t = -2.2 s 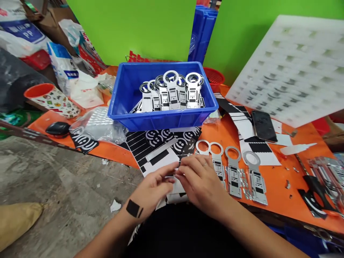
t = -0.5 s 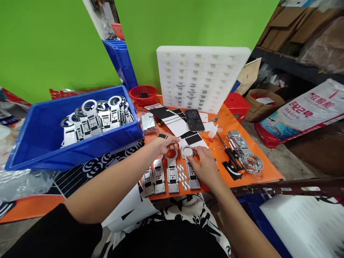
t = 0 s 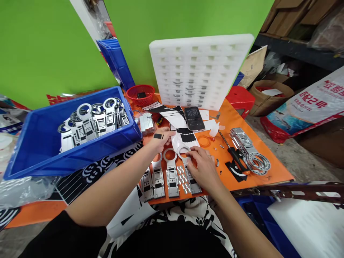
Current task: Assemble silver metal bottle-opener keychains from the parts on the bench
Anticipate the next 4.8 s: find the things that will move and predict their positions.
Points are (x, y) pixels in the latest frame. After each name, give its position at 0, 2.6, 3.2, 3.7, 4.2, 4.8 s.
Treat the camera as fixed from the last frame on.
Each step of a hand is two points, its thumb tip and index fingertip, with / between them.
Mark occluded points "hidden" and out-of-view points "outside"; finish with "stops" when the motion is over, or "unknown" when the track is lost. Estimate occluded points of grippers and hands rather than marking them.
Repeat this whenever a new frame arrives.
small black adhesive pad strip: hidden (180, 148) (153, 198) (170, 212) (173, 206) (176, 203)
white backing sheet with black adhesive pads: (185, 139) (167, 141) stops
left hand: (178, 133)/(172, 132) (155, 134)/(152, 130) (158, 195)/(162, 187) (178, 212)/(178, 218) (180, 206)/(182, 215) (182, 201)/(185, 206)
right hand: (190, 159)/(186, 154) (195, 152)/(191, 146) (169, 230)/(163, 200) (186, 208)/(183, 207) (185, 204)/(186, 209) (189, 201)/(187, 204)

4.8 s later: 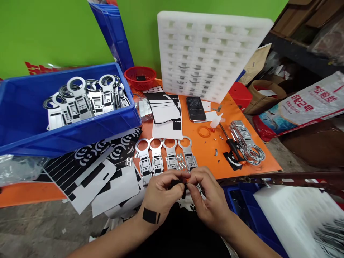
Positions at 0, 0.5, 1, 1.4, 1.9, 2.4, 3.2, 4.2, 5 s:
small black adhesive pad strip: (178, 186) (175, 182) hidden hidden hidden hidden hidden (188, 182) hidden
left hand: (184, 184)/(188, 188) (181, 181)/(186, 185) (201, 198)/(198, 196) (200, 193)/(198, 189) (201, 193)/(198, 188) (199, 195)/(195, 188) (197, 196)/(196, 188) (191, 189)/(196, 179) (190, 195)/(187, 195)
right hand: (191, 184)/(190, 187) (189, 197)/(189, 200) (197, 154)/(199, 159) (197, 154)/(199, 159) (196, 154)/(197, 159) (195, 154)/(197, 159) (194, 154)/(198, 153) (193, 173)/(192, 172) (187, 155)/(190, 161)

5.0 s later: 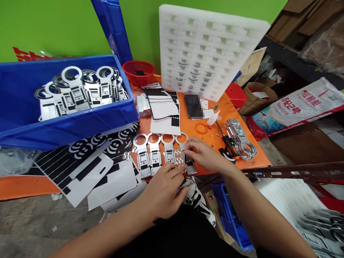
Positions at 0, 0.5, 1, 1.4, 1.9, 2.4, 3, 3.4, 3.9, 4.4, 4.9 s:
left hand: (188, 187)/(184, 188) (187, 187)/(185, 183) (188, 187)/(187, 181) (188, 187)/(187, 182) (178, 172)/(184, 167) (172, 174)/(180, 171) (175, 184)/(177, 187) (174, 183)/(176, 184) (173, 183)/(175, 184) (173, 183)/(175, 181) (173, 183)/(175, 181)
right hand: (185, 149)/(187, 156) (184, 150)/(188, 156) (184, 150)/(185, 154) (185, 149)/(185, 146) (187, 159)/(184, 161) (178, 174)/(176, 176) (176, 151)/(179, 156) (175, 151)/(177, 156) stops

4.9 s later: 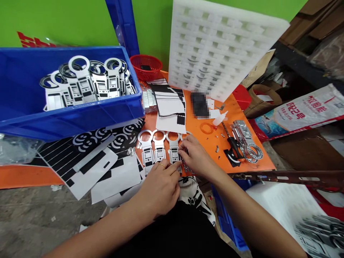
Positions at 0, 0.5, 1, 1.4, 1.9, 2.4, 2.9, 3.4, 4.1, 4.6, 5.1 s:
small black adhesive pad strip: hidden hidden hidden hidden (170, 176) (156, 175) hidden hidden hidden hidden (162, 174)
left hand: (178, 182)/(179, 179) (177, 181)/(180, 177) (176, 182)/(179, 178) (173, 182)/(176, 182) (172, 175)/(181, 179) (163, 173)/(167, 174) (171, 184)/(171, 183) (170, 182)/(171, 182) (170, 183)/(169, 183) (171, 183)/(169, 183) (163, 176)/(174, 174)
right hand: (182, 149)/(181, 153) (190, 149)/(181, 149) (190, 157)/(180, 151) (189, 158)/(179, 152) (178, 170)/(174, 170) (177, 151)/(178, 156) (172, 150)/(175, 155) (172, 149)/(175, 154) (171, 150)/(172, 154) (174, 147)/(172, 145) (175, 163)/(166, 161)

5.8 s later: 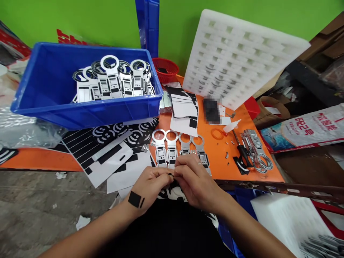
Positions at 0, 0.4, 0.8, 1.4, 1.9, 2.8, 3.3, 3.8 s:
small black adhesive pad strip: (171, 177) (160, 167) hidden hidden hidden hidden hidden hidden
left hand: (172, 179)/(173, 190) (165, 161)/(170, 168) (175, 178)/(177, 183) (175, 177)/(176, 180) (175, 176)/(177, 178) (174, 177)/(174, 181) (172, 177)/(174, 180) (170, 177)/(172, 181)
right hand: (179, 174)/(173, 177) (184, 169)/(182, 172) (179, 149)/(180, 153) (179, 149)/(179, 153) (179, 149)/(179, 153) (183, 145)/(180, 145) (186, 155)/(176, 151) (182, 149)/(179, 150)

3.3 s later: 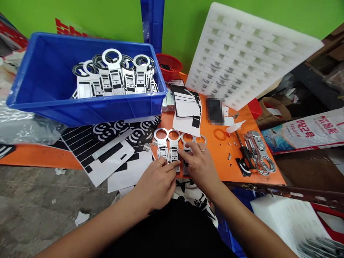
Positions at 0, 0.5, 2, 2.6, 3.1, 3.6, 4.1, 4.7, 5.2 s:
left hand: (174, 177)/(176, 181) (172, 177)/(174, 181) (177, 191)/(184, 205) (168, 178)/(170, 179) (166, 180)/(168, 182) (167, 179)/(169, 180) (167, 179)/(170, 179) (167, 179)/(170, 180) (163, 170)/(175, 174)
right hand: (189, 155)/(178, 150) (185, 149)/(181, 150) (182, 189)/(177, 191) (172, 148)/(175, 153) (172, 147)/(173, 153) (171, 147)/(172, 153) (171, 149)/(170, 152) (173, 145)/(174, 140) (171, 166)/(168, 166)

